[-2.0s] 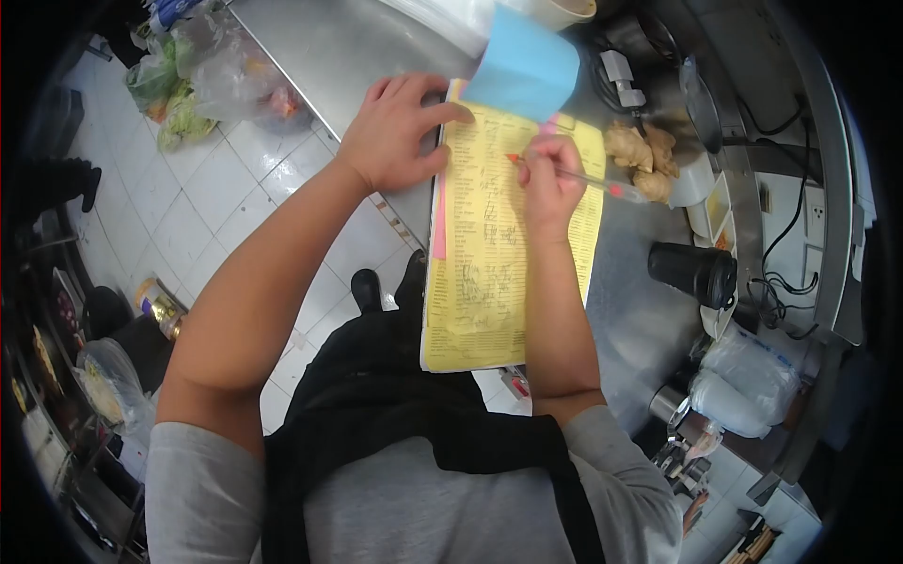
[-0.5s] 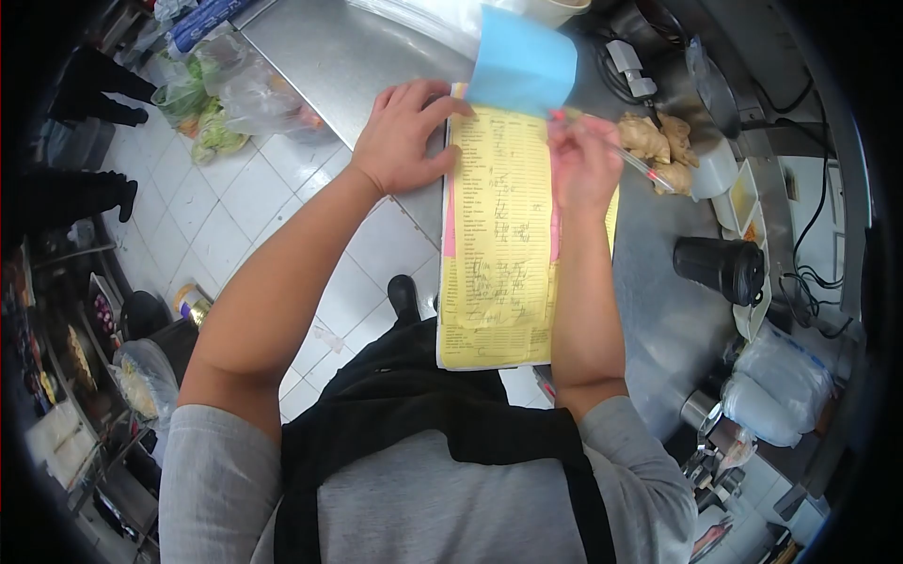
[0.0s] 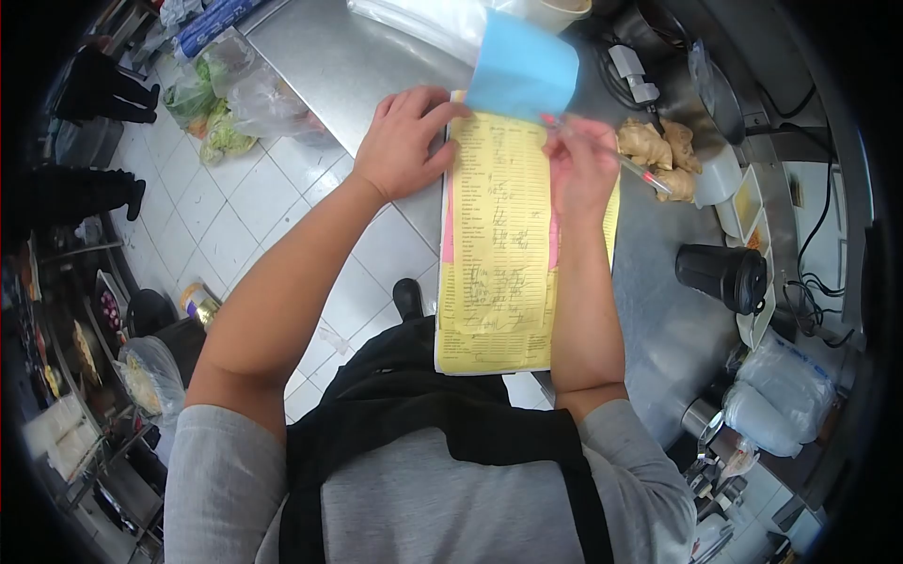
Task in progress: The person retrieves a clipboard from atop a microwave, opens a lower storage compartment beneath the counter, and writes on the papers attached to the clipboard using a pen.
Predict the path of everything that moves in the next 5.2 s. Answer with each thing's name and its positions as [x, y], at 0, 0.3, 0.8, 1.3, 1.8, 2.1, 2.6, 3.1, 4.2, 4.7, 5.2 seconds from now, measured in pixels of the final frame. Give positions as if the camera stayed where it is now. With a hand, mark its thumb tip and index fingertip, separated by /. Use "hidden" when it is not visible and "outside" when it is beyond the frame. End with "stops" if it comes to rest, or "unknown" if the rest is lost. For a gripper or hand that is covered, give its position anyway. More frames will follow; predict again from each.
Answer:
clear pen with orange tip: [610, 154] [607, 152] [599, 162] [596, 157] [591, 150] [589, 150] [584, 147] [587, 151] [585, 150] [589, 164] [581, 164]
right hand: [565, 127]/[571, 124] [562, 127]/[569, 123] [546, 128]/[561, 124] [544, 134]/[553, 133] [540, 125]/[544, 129] [538, 125]/[541, 131] [534, 123]/[535, 132] [535, 128]/[537, 132] [530, 131]/[533, 136] [541, 136]/[545, 146] [533, 141]/[536, 147]

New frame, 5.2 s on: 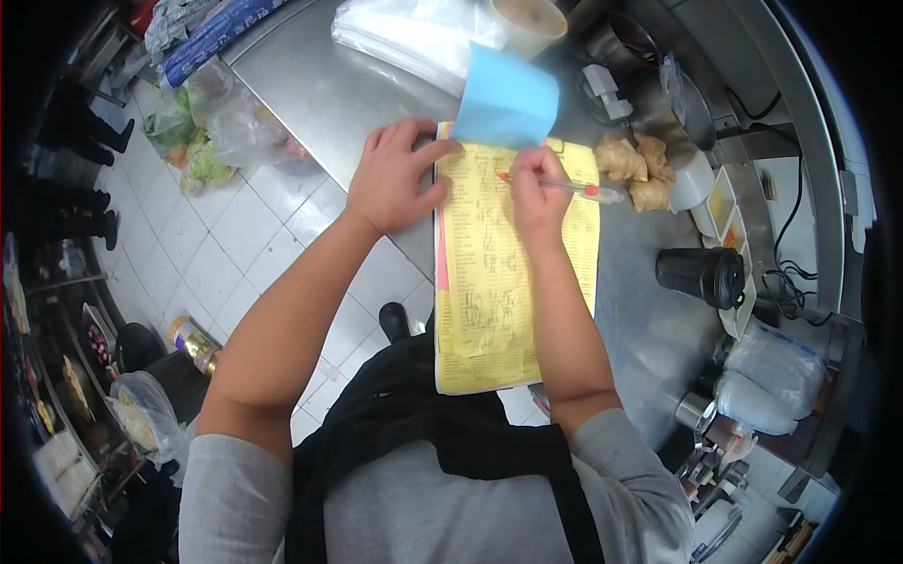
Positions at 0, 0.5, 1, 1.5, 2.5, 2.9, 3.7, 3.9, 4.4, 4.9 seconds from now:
clear pen with orange tip: [562, 185] [583, 181] [627, 252] [628, 333] [628, 333] hidden hidden hidden hidden hidden
brown paper bag: hidden hidden hidden hidden [615, 489] [615, 489] [615, 489] [607, 491] [579, 487] [549, 496]
clear plastic drawer of stationery: hidden hidden hidden hidden hidden hidden [619, 447] [621, 472] [617, 472] [612, 456]
left hand: [436, 182]/[454, 149] [436, 178]/[446, 141] [433, 166]/[435, 127] [422, 151]/[414, 111] [603, 513]/[616, 522] [613, 491]/[629, 498] [612, 495]/[623, 503] [576, 496]/[595, 495] [591, 469]/[611, 465] [616, 451]/[617, 436]
right hand: [517, 168]/[520, 174] [561, 154]/[566, 148] [609, 324]/[622, 299] [704, 467]/[711, 463] [606, 548]/[613, 546] [581, 470]/[580, 464] [619, 452]/[617, 448] [607, 482]/[614, 486] [572, 493]/[579, 494] [540, 503]/[546, 503]

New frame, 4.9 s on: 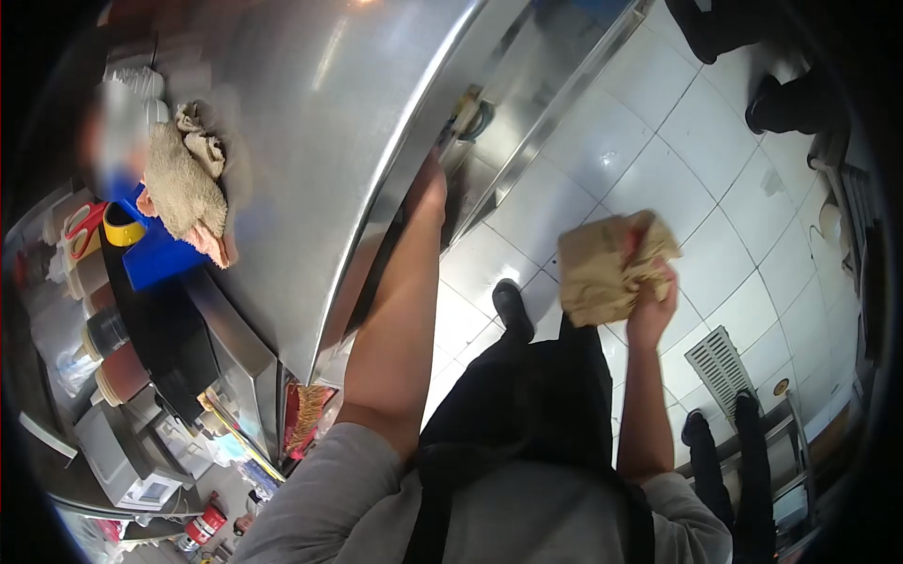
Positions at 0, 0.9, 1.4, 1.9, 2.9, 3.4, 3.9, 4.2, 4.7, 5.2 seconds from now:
brown paper bag: [614, 268] [539, 179] [540, 184] [547, 188] [557, 197] [550, 262] [552, 211] [624, 34] [691, 59] [691, 59]
blue plastic case with handle: hidden hidden [458, 119] [478, 68] [417, 80] [417, 80] [421, 47] [409, 47] [412, 37] [411, 52]
clear plastic drawer of stationery: [463, 116] [485, 119] [531, 91] [531, 71] [525, 109] [513, 113] [497, 71] [497, 71] [497, 71] hidden
clear plastic drawer of plastic bags: hidden hidden hidden hidden hidden hidden [490, 88] [490, 88] [446, 95] [528, 125]
left hand: [428, 131]/[411, 129] [451, 154]/[439, 133] [524, 99]/[517, 73] [553, 82]/[531, 47] [467, 85]/[445, 63] [516, 139]/[471, 107] [480, 146]/[417, 105] [438, 134]/[396, 100] [437, 142]/[394, 93] [482, 131]/[410, 96]
right hand: [642, 281]/[650, 261] [552, 176]/[499, 125] [553, 181]/[509, 132] [548, 184]/[502, 139] [544, 188]/[505, 133] [528, 235]/[519, 163] [507, 171]/[480, 145] [592, 61]/[559, 29] [420, 102]/[417, 101] [561, 178]/[547, 178]

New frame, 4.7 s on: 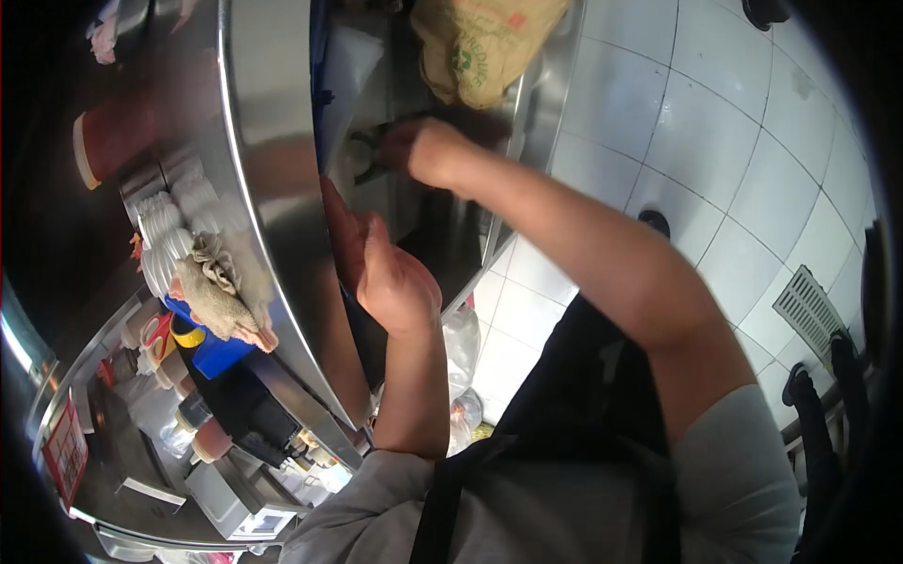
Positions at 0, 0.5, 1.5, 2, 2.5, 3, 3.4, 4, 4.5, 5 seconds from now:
blue plastic case with handle: [322, 120] [338, 124] [364, 132] [362, 154] [360, 180] [324, 157] [327, 154] [341, 159] hidden hidden
clear plastic drawer of plastic bags: [395, 144] [447, 162] [450, 157] [468, 167] stops
bundle of clear plastic bags: hidden [431, 126] [430, 121] [440, 114] [463, 104] [478, 91] [468, 114] [468, 114] [468, 114] hidden
left hand: [370, 219]/[328, 182] [399, 196]/[346, 175] [398, 191]/[388, 169] [395, 178]/[395, 156] [427, 222]/[380, 166] [397, 249]/[343, 195] [324, 239]/[335, 208] [326, 238]/[330, 209] [390, 235]/[374, 217] [403, 232]/[385, 208]
right hand: [376, 160]/[380, 155] [513, 198]/[508, 199] [526, 189]/[533, 173] [520, 247]/[502, 246] [454, 234]/[430, 209] [449, 171]/[430, 160] [435, 255]/[430, 235] [394, 205]/[388, 188] [385, 240]/[385, 210] [459, 342]/[430, 330]

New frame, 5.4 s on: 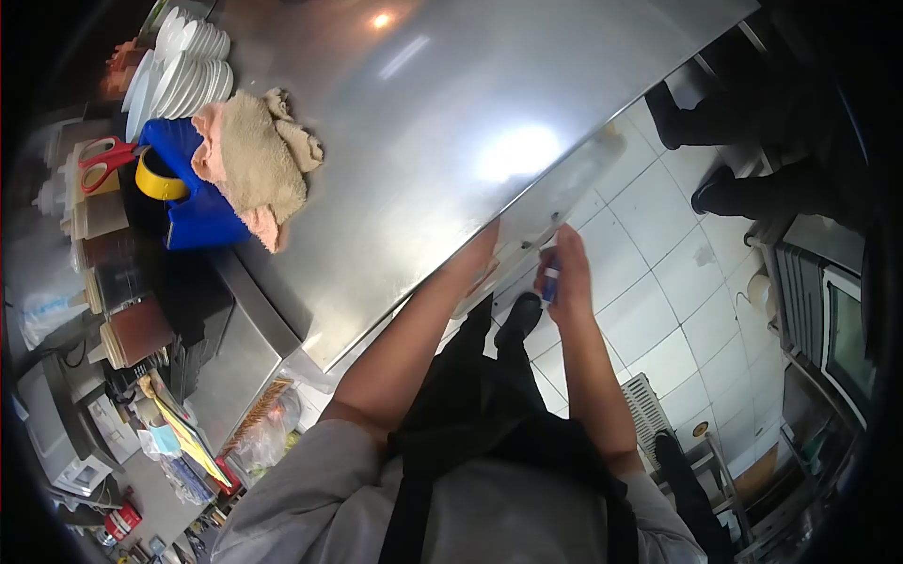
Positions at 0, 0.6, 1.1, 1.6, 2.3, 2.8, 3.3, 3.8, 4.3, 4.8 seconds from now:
clipboard with yellow papers: [183, 430] [183, 430] [183, 430] [193, 444] [203, 424] stops
blue and white correction tape: [550, 278] [541, 327] [534, 358] [312, 424] [165, 442] [171, 433] stops
left hand: [507, 202]/[479, 195] [507, 260]/[505, 251] [396, 468]/[376, 439] [207, 475]/[202, 477] [194, 455]/[182, 451] stops
right hand: [560, 232]/[548, 232] [493, 175]/[480, 173] [520, 376]/[517, 369] [391, 442]/[385, 429] [167, 455]/[162, 446] [175, 446]/[167, 439] stops

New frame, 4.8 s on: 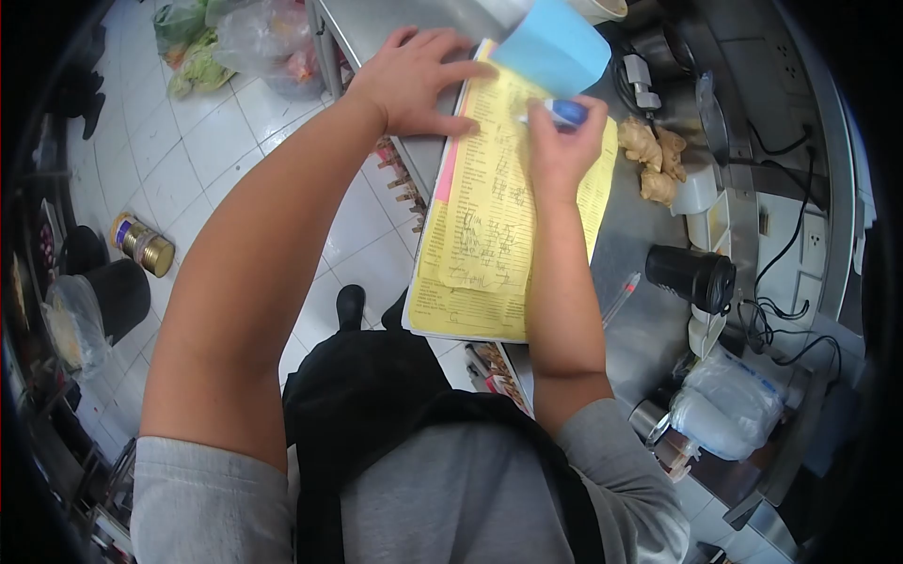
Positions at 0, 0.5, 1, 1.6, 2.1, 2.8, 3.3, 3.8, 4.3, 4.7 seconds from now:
clear pen with orange tip: [621, 300] [621, 300] [621, 300] [621, 300] [621, 300] [609, 121] [597, 148] stops
blue and white correction tape: [559, 111] [572, 118] [564, 113] [611, 152] [632, 208] stops
right hand: [532, 101]/[565, 106] [544, 100]/[578, 103] [539, 99]/[572, 105] [600, 141]/[618, 150] [630, 308]/[637, 318] [561, 88]/[566, 91] [559, 115]/[558, 123] stops

